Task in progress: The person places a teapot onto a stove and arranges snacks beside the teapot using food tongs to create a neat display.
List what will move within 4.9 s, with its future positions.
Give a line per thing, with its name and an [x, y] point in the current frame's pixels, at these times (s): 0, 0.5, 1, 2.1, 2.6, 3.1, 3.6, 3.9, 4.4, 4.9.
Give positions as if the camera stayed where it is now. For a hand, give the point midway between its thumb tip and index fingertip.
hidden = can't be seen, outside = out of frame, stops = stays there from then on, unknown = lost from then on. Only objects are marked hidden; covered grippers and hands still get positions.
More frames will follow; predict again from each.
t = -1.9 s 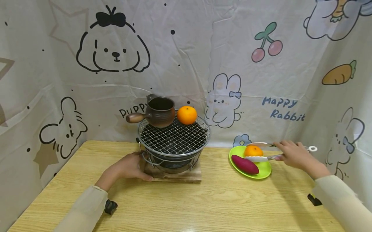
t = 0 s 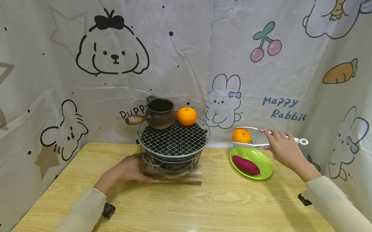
white and metal food tongs: [265, 138] [264, 135] [265, 133] [260, 122] [255, 119] [245, 117] [232, 118] [226, 118] [222, 119] [219, 120]
orange: [242, 137] [240, 134] [240, 131] [232, 118] [227, 113] [216, 112] [204, 114] [198, 115] [193, 117] [190, 119]
right hand: [262, 138] [261, 135] [261, 134] [257, 123] [253, 118] [244, 119] [232, 119] [227, 118] [222, 119] [219, 120]

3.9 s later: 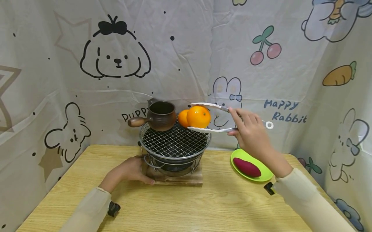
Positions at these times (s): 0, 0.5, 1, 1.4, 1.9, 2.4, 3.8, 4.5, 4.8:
white and metal food tongs: [227, 120] [222, 120] [219, 122] [217, 123] [211, 126] [208, 127] [207, 130] stops
orange: [199, 117] [194, 119] [191, 121] [188, 123] [183, 127] [180, 129] stops
right hand: [227, 120] [223, 120] [220, 122] [217, 123] [211, 126] [207, 128] [206, 130] stops

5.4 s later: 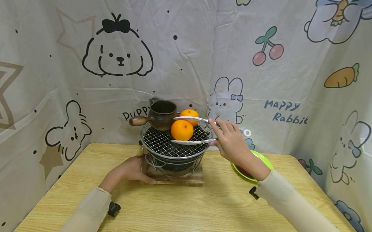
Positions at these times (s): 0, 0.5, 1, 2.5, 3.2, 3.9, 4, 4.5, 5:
white and metal food tongs: [209, 130] [209, 130] [209, 130] [208, 131] [212, 131] [220, 129] [222, 129] [233, 127] [249, 124]
right hand: [208, 131] [209, 131] [208, 130] [207, 132] [212, 131] [220, 128] [221, 128] [233, 126] [246, 123]

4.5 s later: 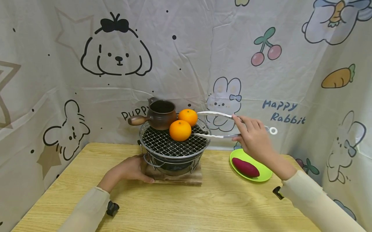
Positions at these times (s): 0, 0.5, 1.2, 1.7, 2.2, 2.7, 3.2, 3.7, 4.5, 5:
white and metal food tongs: [231, 127] [247, 124] [261, 127] [262, 133] [262, 139] [263, 144] [263, 148] [265, 152] stops
right hand: [231, 126] [245, 123] [256, 127] [256, 132] [257, 138] [257, 144] [257, 149] [259, 152] stops

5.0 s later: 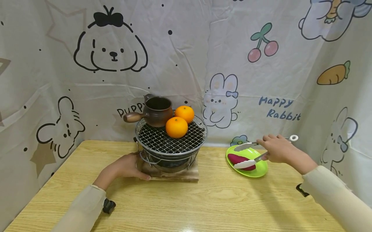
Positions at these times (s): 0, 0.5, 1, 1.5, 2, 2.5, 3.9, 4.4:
white and metal food tongs: [261, 150] [262, 150] [263, 150] [262, 150] [260, 147] [261, 138] [259, 113] [258, 109]
purple sweet potato: [242, 162] [242, 161] [242, 160] [241, 159] [239, 153] [236, 140] [227, 104] [224, 96]
right hand: [256, 150] [257, 150] [258, 152] [258, 152] [256, 147] [257, 138] [255, 112] [254, 109]

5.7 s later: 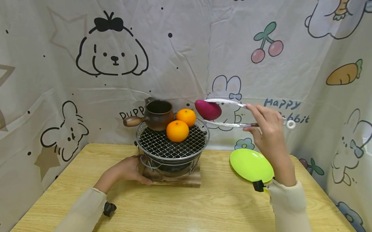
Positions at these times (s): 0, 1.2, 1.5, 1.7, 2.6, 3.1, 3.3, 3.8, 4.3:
white and metal food tongs: [245, 116] [228, 125] [219, 127] [213, 129] [202, 135] [198, 140] [197, 140] [194, 142] [191, 140]
purple sweet potato: [208, 110] [193, 127] [184, 128] [179, 129] [165, 132] [161, 135] [160, 135] [158, 137] [156, 133]
right hand: [244, 117] [228, 125] [218, 128] [214, 128] [202, 135] [197, 138] [195, 139] [192, 141] [190, 139]

